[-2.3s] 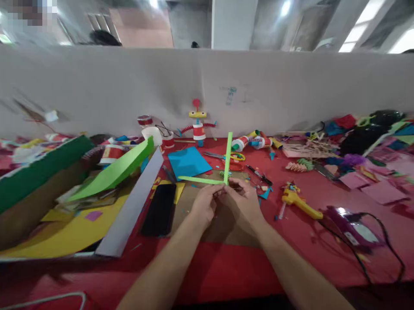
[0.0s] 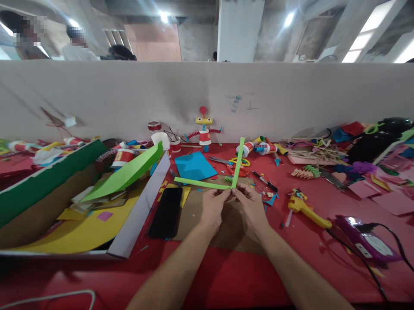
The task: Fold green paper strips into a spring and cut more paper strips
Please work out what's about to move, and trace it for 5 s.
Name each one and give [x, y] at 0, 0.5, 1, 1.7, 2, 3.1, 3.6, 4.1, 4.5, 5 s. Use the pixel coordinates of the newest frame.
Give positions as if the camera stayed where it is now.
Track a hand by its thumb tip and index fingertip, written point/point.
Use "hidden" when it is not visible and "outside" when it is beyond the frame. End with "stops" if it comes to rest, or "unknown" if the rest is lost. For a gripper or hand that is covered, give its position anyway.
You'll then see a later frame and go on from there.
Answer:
right hand: [234, 189]/[232, 186] [234, 190]/[233, 188] [236, 189]/[234, 187] [233, 192]/[230, 184] [234, 190]/[231, 186] [235, 189]/[233, 194] [235, 189]/[233, 195] [241, 186]/[236, 186] [231, 192]/[231, 188] [233, 192]/[232, 186]

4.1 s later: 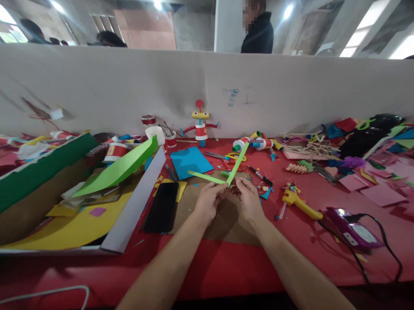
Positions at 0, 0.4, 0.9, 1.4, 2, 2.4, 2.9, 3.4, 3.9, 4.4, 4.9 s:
right hand: [237, 180]/[232, 181] [227, 187]/[227, 182] [229, 186]/[228, 181] [227, 187]/[226, 182] [231, 187]/[231, 183] [228, 186]/[226, 182] [233, 182]/[230, 182] [232, 183]/[231, 182] [229, 185]/[228, 182] stops

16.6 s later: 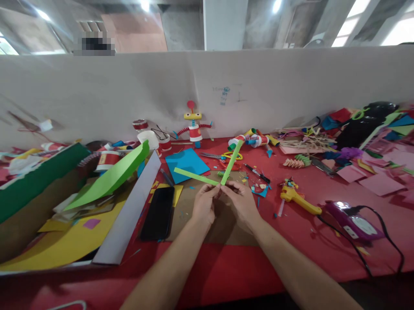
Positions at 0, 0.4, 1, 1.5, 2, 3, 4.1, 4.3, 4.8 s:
left hand: [222, 184]/[217, 187] [224, 189]/[223, 184] [227, 187]/[226, 189] [229, 186]/[229, 192] [216, 185]/[217, 189] [225, 185]/[224, 187] [226, 186]/[224, 184] [225, 186]/[222, 181] [223, 185]/[222, 180]
right hand: [222, 186]/[220, 183] [228, 184]/[226, 182] [227, 186]/[226, 185] [230, 181]/[230, 186] [258, 168]/[259, 167] [226, 184]/[224, 183] [226, 187]/[226, 185] [225, 187]/[223, 184] [226, 183]/[224, 184]

